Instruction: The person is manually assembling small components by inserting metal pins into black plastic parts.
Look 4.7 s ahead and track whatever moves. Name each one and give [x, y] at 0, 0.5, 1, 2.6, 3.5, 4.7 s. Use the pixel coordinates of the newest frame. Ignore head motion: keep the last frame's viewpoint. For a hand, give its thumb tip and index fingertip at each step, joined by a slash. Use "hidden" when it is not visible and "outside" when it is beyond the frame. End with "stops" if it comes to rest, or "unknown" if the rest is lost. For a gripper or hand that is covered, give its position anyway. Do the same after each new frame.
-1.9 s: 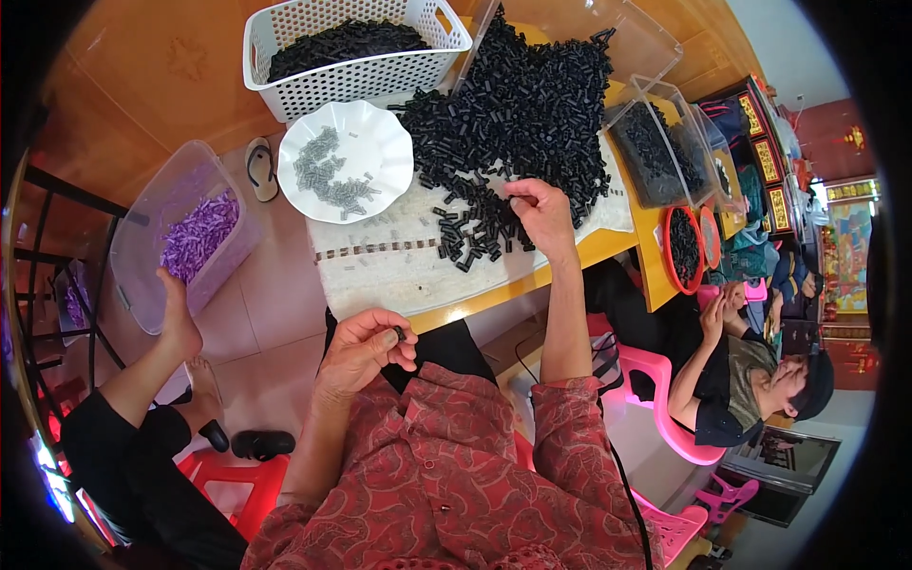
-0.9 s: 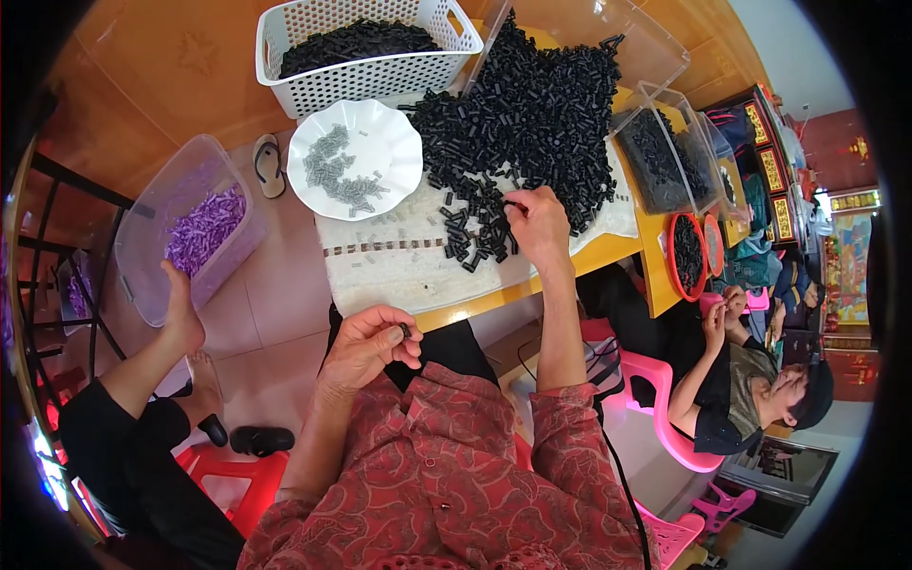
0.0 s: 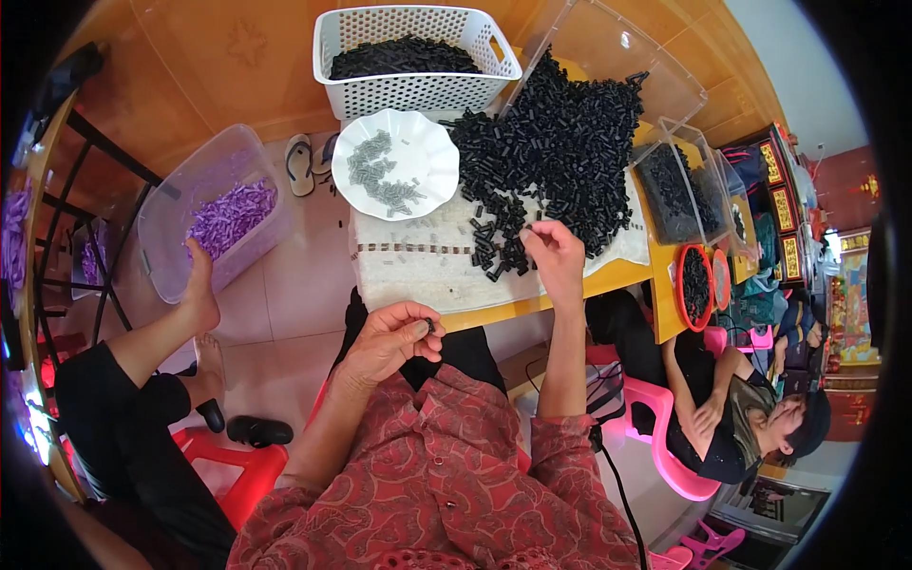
black plastic part: [429, 325] [430, 314] [423, 306] [425, 310] stops
small dark insert pin: [526, 228] [464, 286] [460, 301] [433, 314] hidden hidden
left hand: [421, 323]/[434, 316] [420, 314]/[434, 304] [412, 306]/[427, 294] stops
right hand: [526, 235]/[527, 230] [474, 286]/[466, 273] [470, 300]/[463, 287] [439, 324]/[446, 309] stops

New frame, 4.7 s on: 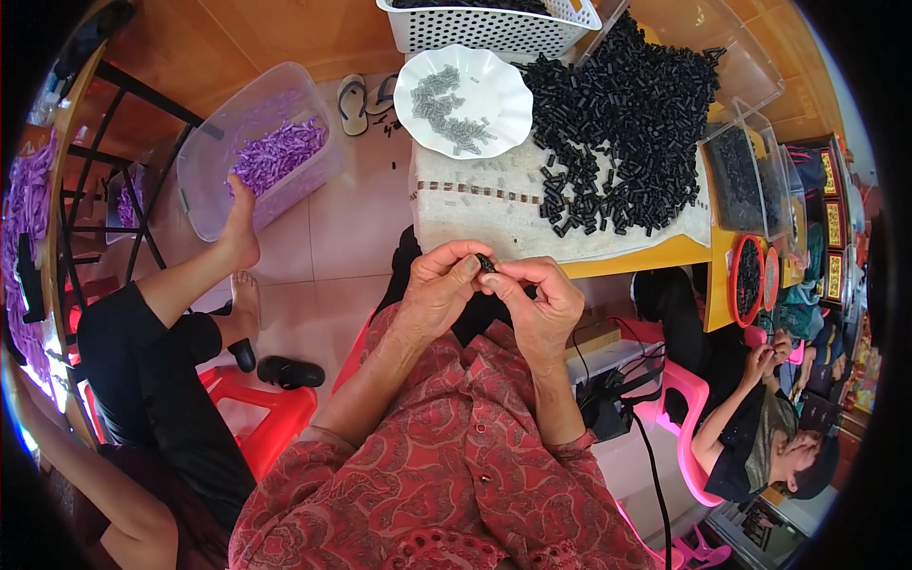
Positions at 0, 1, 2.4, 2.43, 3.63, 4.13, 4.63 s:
black plastic part: [484, 264] [485, 269] [498, 268] [498, 267] [471, 252] [427, 208] hidden
left hand: [469, 260]/[486, 247] [472, 262]/[482, 234] [490, 295]/[497, 247] [492, 294]/[499, 245] [465, 249]/[475, 232] [427, 218]/[429, 194] [459, 9]/[464, 22]
right hand: [494, 275]/[506, 267] [480, 286]/[498, 249] [494, 283]/[507, 260] [495, 283]/[508, 258] [486, 268]/[492, 242] [494, 255]/[495, 240] [492, 262]/[494, 252]

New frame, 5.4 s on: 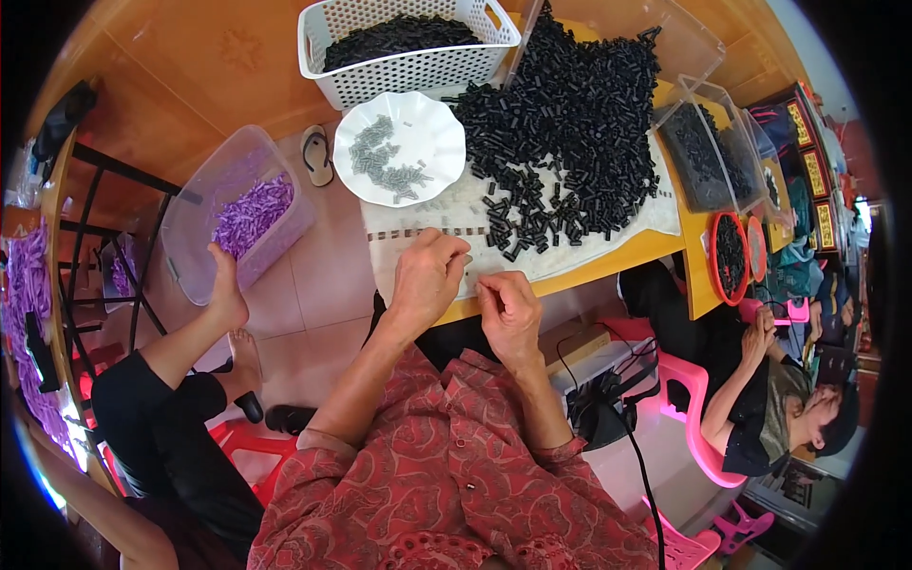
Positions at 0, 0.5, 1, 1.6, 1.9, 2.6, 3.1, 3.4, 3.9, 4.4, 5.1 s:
black plastic part: [512, 252] [512, 252] [512, 252] [512, 252] [512, 252] [510, 252] [487, 258] [472, 274] [462, 287] [457, 292] [445, 280]
small metal pin: hidden hidden hidden hidden hidden hidden hidden [488, 289] [472, 290] [468, 287] [461, 282]
left hand: [461, 255]/[461, 248] [454, 255]/[449, 246] [456, 254]/[451, 247] [465, 258]/[461, 257] [481, 271]/[478, 270] [491, 251]/[506, 240] [480, 268]/[487, 249] [465, 287]/[471, 266] [460, 298]/[463, 277] [457, 301]/[464, 280] [434, 281]/[443, 268]
right hand: [485, 287]/[486, 280] [490, 289]/[491, 284] [486, 288]/[488, 283] [490, 282]/[492, 270] [495, 282]/[498, 270] [499, 284]/[503, 280] [500, 286]/[505, 282] [494, 291]/[497, 285] [477, 297]/[478, 286] [468, 293]/[469, 284] [468, 295]/[472, 286]

